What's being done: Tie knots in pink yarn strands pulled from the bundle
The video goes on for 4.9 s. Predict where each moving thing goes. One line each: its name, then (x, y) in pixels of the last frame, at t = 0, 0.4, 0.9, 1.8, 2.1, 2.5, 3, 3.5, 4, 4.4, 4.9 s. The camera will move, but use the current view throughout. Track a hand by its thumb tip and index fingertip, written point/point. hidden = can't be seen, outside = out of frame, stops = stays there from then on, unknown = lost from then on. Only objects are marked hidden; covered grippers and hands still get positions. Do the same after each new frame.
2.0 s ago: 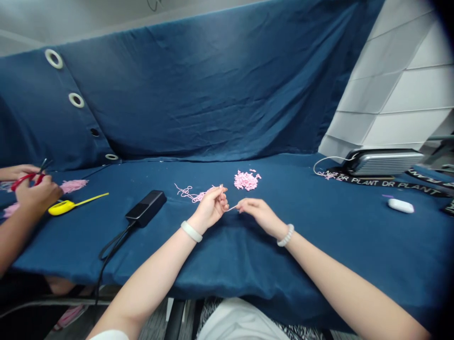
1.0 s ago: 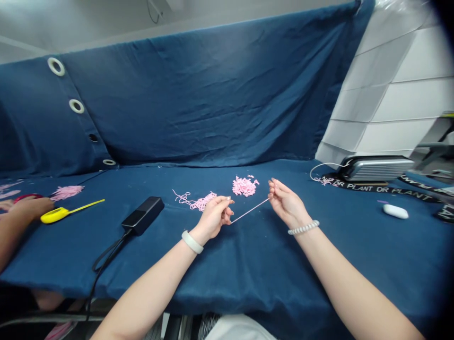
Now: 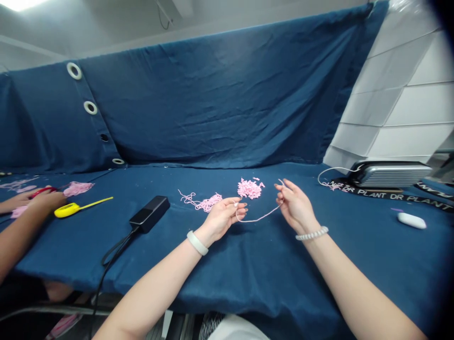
pink yarn strand: (255, 220) (246, 226) (246, 234) (244, 234) (245, 233) (238, 220) (249, 226) (247, 226) (245, 228) (248, 221) (249, 221)
left hand: (241, 205)/(240, 201) (244, 207)/(243, 205) (246, 209)/(247, 205) (240, 204)/(237, 206) (235, 200)/(233, 201) (232, 196)/(230, 199) (243, 205)/(239, 209) (251, 212)/(249, 221) (252, 212)/(246, 221) (253, 217)/(244, 223) (254, 217)/(253, 223)
right hand: (278, 190)/(284, 181) (252, 203)/(253, 207) (245, 209)/(249, 219) (244, 210)/(243, 213) (241, 211)/(242, 217) (238, 223)/(237, 234) (262, 227)/(263, 237) (252, 210)/(256, 224) (251, 217)/(255, 220) (249, 220)/(252, 215) (251, 209)/(252, 217)

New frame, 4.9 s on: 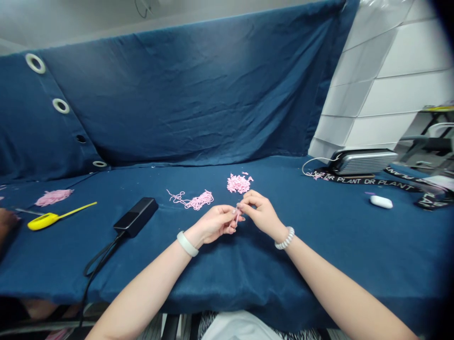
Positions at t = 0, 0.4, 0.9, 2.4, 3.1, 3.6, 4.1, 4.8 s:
pink yarn strand: (237, 216) (238, 214) (244, 206) (235, 213) (235, 214) (237, 218) (234, 212) (231, 212)
left hand: (241, 212)/(240, 218) (243, 216)/(241, 219) (243, 216)/(245, 220) (240, 213)/(237, 217) (238, 211)/(234, 214) (240, 213)/(236, 216) (235, 210)/(233, 212) (233, 209)/(229, 211)
right hand: (238, 205)/(240, 212) (243, 199)/(244, 209) (251, 192)/(251, 201) (238, 205)/(239, 214) (266, 187)/(265, 188) (232, 211)/(235, 221) (236, 207)/(237, 215) (239, 208)/(235, 210)

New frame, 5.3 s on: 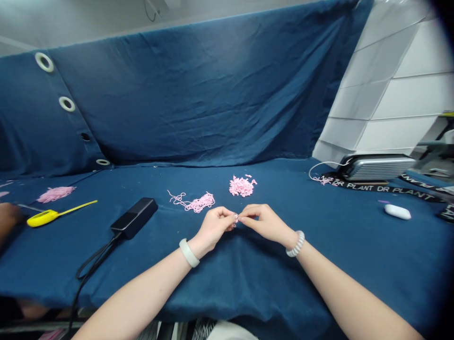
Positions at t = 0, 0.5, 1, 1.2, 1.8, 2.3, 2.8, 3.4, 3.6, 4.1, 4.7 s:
pink yarn strand: (237, 219) (237, 222) (237, 223) (237, 222) (228, 211) (235, 218) (237, 215) (236, 215) stops
left hand: (239, 216)/(235, 218) (240, 218)/(237, 222) (241, 218)/(238, 222) (241, 218)/(238, 223) (229, 208)/(229, 210) (232, 216)/(231, 213) (236, 215)/(231, 209) (236, 216)/(232, 207) (233, 214)/(230, 207) (237, 214)/(237, 213) (240, 213)/(236, 216)
right hand: (240, 218)/(236, 224) (240, 221)/(238, 225) (240, 222)/(239, 227) (240, 223)/(239, 227) (239, 221)/(230, 216) (239, 216)/(234, 218) (237, 215)/(233, 215) (237, 216)/(234, 216) (239, 215)/(236, 216) (240, 212)/(238, 216) (240, 211)/(241, 218)

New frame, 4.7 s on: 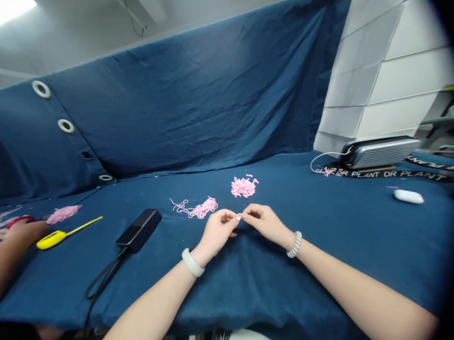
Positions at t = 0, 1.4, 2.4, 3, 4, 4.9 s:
pink yarn strand: (239, 216) (242, 218) (248, 216) (245, 220) (239, 216) (241, 215)
right hand: (242, 215)/(244, 222) (245, 219)/(242, 211) (247, 215)/(253, 205) (245, 218)/(251, 207) (244, 212)/(247, 209) (242, 210)/(243, 216)

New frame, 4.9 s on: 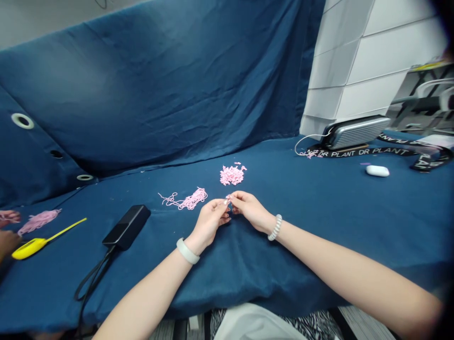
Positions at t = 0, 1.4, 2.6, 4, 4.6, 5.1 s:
pink yarn strand: (228, 201) (228, 201) (222, 201) (234, 216) (231, 208) (228, 206)
left hand: (227, 200)/(228, 204) (225, 200)/(230, 203) (221, 199)/(226, 200) (237, 219)/(234, 220) (232, 207)/(229, 209) (228, 203)/(226, 205)
right hand: (228, 196)/(231, 201) (232, 193)/(234, 192) (225, 206)/(226, 203) (227, 204)/(233, 210) (230, 203)/(238, 210) (231, 205)/(232, 211)

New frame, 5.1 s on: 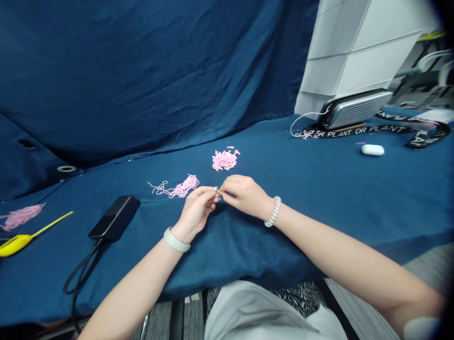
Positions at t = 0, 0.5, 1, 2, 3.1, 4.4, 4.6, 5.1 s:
pink yarn strand: (218, 193) (211, 190) (214, 191) (223, 205) (221, 200) (220, 201) stops
left hand: (218, 190)/(216, 192) (211, 188)/(206, 192) (214, 188)/(208, 194) (224, 200)/(222, 203) (217, 196)/(212, 193) (218, 205)/(213, 201) (217, 205)/(215, 202) (215, 211)/(218, 205)
right hand: (221, 192)/(223, 197) (220, 191)/(220, 194) (216, 195)/(218, 197) (223, 204)/(221, 206) (223, 198)/(220, 203) (224, 198)/(215, 200) stops

